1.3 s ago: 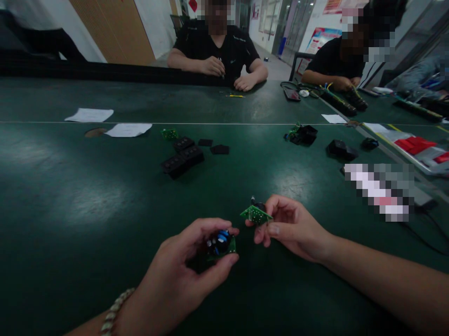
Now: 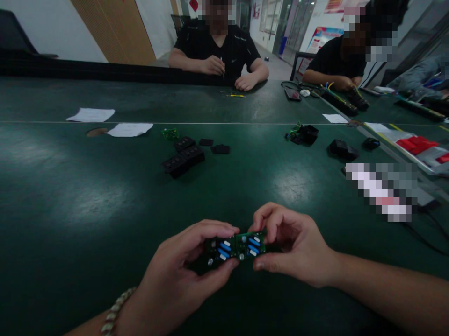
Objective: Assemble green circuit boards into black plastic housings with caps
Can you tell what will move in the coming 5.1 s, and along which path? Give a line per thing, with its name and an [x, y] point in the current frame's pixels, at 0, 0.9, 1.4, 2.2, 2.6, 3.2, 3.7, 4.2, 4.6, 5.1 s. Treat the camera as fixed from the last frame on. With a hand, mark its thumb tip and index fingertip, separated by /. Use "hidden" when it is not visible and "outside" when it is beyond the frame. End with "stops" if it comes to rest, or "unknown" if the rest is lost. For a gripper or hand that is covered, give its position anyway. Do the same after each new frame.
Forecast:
green circuit board with blue components: [252, 246] [253, 250] [253, 250] [253, 250] [253, 249] [253, 250] [253, 249] [247, 193] [217, 152] [215, 152]
left hand: [227, 258]/[237, 240] [227, 262]/[237, 243] [226, 263]/[238, 244] [225, 263]/[237, 244] [226, 264]/[237, 243] [227, 262]/[239, 243] [227, 263]/[238, 244] [227, 260]/[238, 238] [225, 260]/[236, 237] [218, 262]/[232, 236]
right hand: [257, 276]/[275, 246] [255, 266]/[254, 237] [255, 263]/[254, 239] [255, 263]/[255, 241] [255, 264]/[254, 242] [255, 264]/[254, 242] [254, 264]/[254, 241] [245, 202]/[251, 187] [211, 154]/[217, 148] [159, 130]/[165, 124]

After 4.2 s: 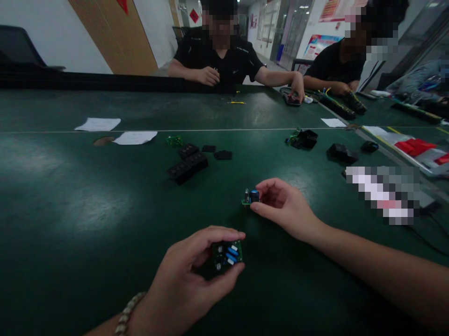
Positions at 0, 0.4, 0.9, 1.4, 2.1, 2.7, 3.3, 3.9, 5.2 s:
green circuit board with blue components: [228, 255] [226, 256] [224, 258] [225, 258] [224, 257] [228, 245] [229, 252] [229, 259] [228, 257]
green circuit board with blue components: [251, 198] [220, 158] stops
green circuit board with blue components: [174, 141] [174, 141] hidden hidden [243, 200] [255, 225] [258, 247] [258, 252] [258, 251]
right hand: [250, 207]/[255, 191] [215, 161]/[221, 155] [165, 138]/[170, 132] [159, 145]/[164, 137] [241, 208]/[241, 196] [255, 250]/[252, 210] [261, 266]/[256, 234] [261, 267]/[257, 242] [262, 265]/[257, 246]

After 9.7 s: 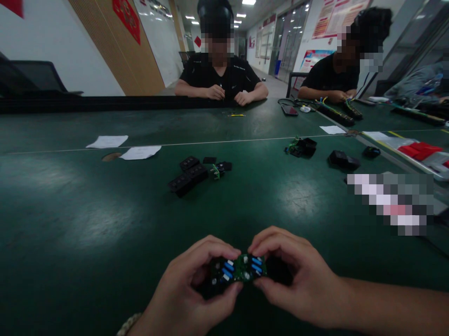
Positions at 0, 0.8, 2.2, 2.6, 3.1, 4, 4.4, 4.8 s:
green circuit board with blue components: [224, 271] [225, 273] [225, 277] [226, 279] [226, 280] [224, 273] [225, 273] [228, 271]

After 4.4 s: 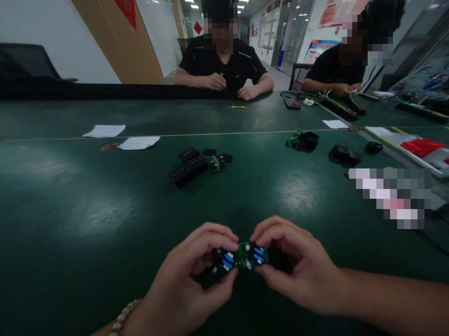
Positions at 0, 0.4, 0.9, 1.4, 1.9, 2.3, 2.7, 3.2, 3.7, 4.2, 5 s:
green circuit board with blue components: [225, 260] [228, 259] [231, 266] [230, 269] [226, 264] [226, 263] [227, 267] [229, 271] [228, 267] stops
right hand: [261, 269]/[255, 250] [261, 269]/[255, 251] [259, 276]/[255, 256] [260, 279]/[255, 259] [264, 274]/[257, 253] stops

